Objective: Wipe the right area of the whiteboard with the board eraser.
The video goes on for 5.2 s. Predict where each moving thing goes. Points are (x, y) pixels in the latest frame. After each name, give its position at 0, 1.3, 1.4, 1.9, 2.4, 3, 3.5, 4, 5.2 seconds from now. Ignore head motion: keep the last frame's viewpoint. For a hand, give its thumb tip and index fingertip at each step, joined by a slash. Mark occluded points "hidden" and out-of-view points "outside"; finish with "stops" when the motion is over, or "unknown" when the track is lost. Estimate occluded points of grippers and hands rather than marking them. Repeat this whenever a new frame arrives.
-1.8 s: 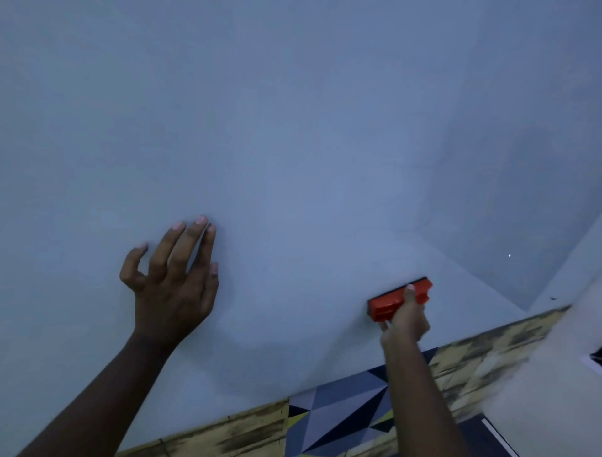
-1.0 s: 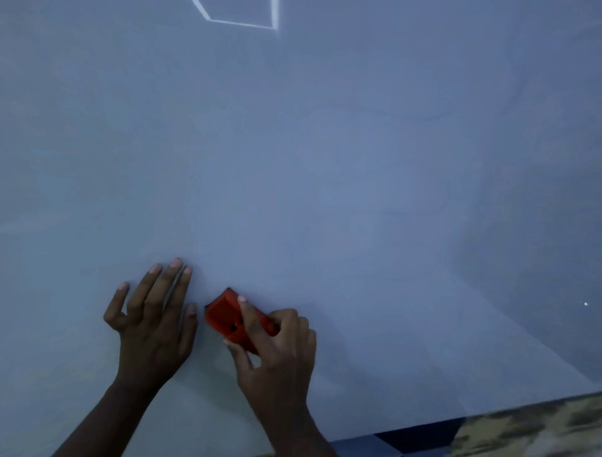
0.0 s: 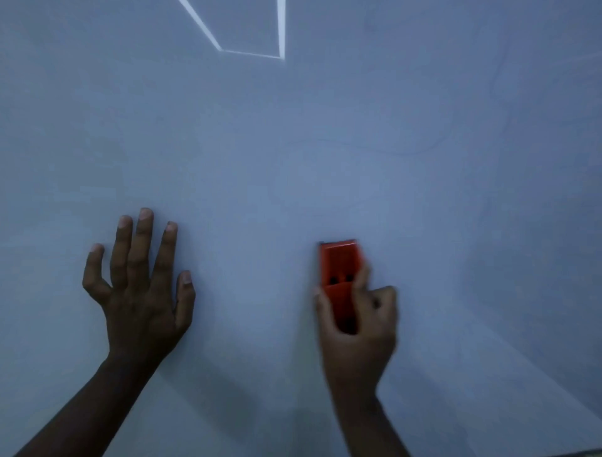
red board eraser: (341, 285) (306, 174) (220, 189) (425, 106) (496, 36) outside outside outside outside
left hand: (177, 268)/(157, 224) (157, 186)/(111, 128) (155, 188)/(110, 128) (140, 21)/outside (144, 25)/outside outside outside outside outside
right hand: (319, 293)/(358, 262) (277, 194)/(314, 149) (207, 205)/(240, 153) (418, 96)/(470, 62) (488, 6)/(525, 14) outside outside outside outside

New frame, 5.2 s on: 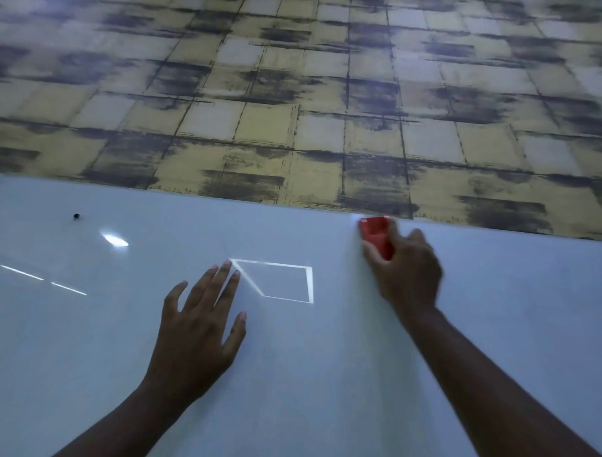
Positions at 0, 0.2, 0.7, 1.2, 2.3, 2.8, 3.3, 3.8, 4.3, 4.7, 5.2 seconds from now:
red board eraser: (378, 239) (271, 231) (281, 246) (366, 301) (477, 288) (541, 263) (574, 356) outside outside outside outside
left hand: (238, 314)/(230, 275) (180, 316)/(178, 280) (175, 320)/(176, 279) (293, 339)/(286, 298) (407, 351)/(399, 309) (401, 357)/(396, 315) (400, 370)/(394, 325) (387, 398)/(386, 349) (391, 447)/(381, 389) outside/(384, 438) outside
right hand: (370, 240)/(398, 219) (262, 237)/(287, 206) (279, 254)/(303, 222) (357, 312)/(381, 274) (468, 297)/(486, 265) (533, 257)/(563, 233) (551, 361)/(581, 333) outside/(463, 414) outside outside outside

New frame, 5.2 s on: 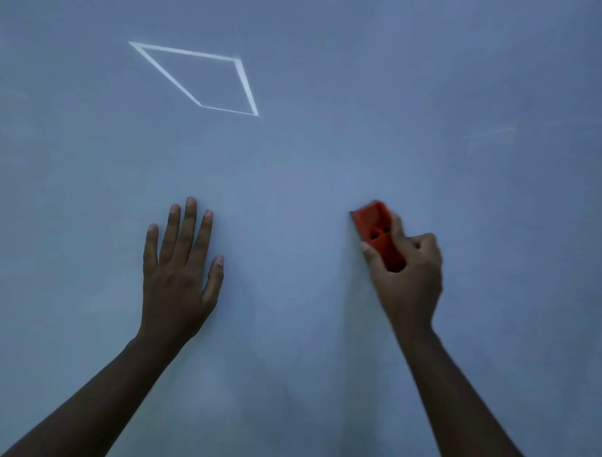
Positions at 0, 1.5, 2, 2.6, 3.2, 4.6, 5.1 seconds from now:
red board eraser: (378, 236) (281, 376) (289, 399) outside outside hidden outside
left hand: (212, 256)/(197, 211) (197, 370)/(189, 329) (188, 416)/(177, 374) (185, 447)/(174, 409) outside/(99, 445) (266, 433)/(261, 396) (283, 436)/(262, 401)
right hand: (367, 248)/(396, 215) (274, 406)/(287, 367) (282, 412)/(304, 374) outside outside unknown

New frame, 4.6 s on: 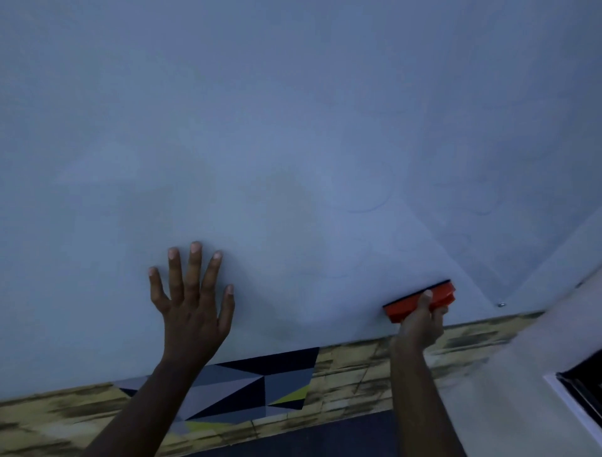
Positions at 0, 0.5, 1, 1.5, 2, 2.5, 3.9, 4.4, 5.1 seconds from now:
red board eraser: hidden (307, 321) (431, 293) (322, 284) (314, 243) (449, 253) (560, 119) (286, 120) outside
left hand: (226, 283)/(208, 250) (245, 285)/(209, 255) (238, 292)/(211, 259) (214, 299)/(209, 263) (184, 255)/(182, 215) (206, 201)/(178, 154) (199, 118)/(161, 45) (203, 121)/(162, 44) outside

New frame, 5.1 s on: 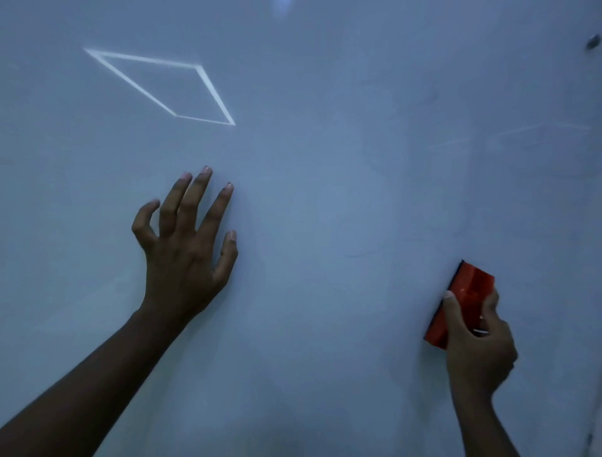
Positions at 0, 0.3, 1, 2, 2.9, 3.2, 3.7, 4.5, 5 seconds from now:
red board eraser: (461, 303) (396, 267) (404, 220) (311, 111) (521, 72) (443, 7) outside (559, 22) outside
left hand: (224, 227)/(215, 183) (229, 220)/(222, 176) (235, 201)/(226, 156) (259, 160)/(241, 103) (297, 104)/(284, 45) (299, 99)/(284, 39) (301, 69)/(284, 9) (376, 75)/(360, 23) (496, 105)/(489, 61)
right hand: (455, 293)/(490, 286) (383, 267)/(418, 250) (396, 225)/(438, 200) (296, 113)/(336, 74) (519, 52)/(551, 55) outside outside outside outside

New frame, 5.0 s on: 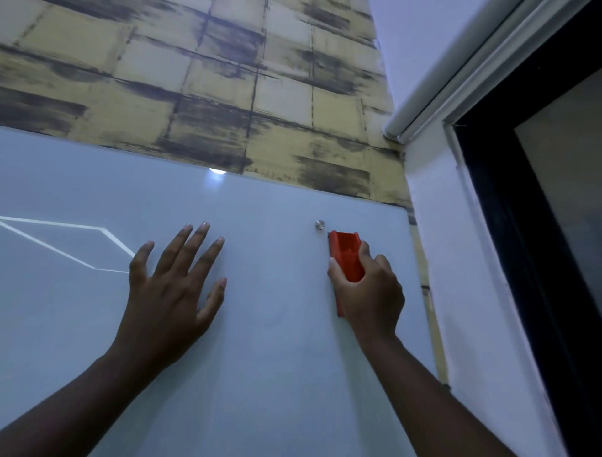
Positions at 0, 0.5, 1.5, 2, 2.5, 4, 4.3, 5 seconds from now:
red board eraser: (346, 264) (340, 222) (328, 292) (209, 321) (392, 336) outside outside outside
left hand: (214, 283)/(210, 242) (204, 276)/(211, 239) (125, 296)/(137, 253) (111, 316)/(120, 266) (106, 331)/(108, 278) outside/(65, 411) outside/(61, 440) outside
right hand: (335, 255)/(367, 234) (327, 216)/(354, 193) (312, 285)/(347, 270) (201, 332)/(239, 289) (381, 330)/(414, 311) outside outside outside

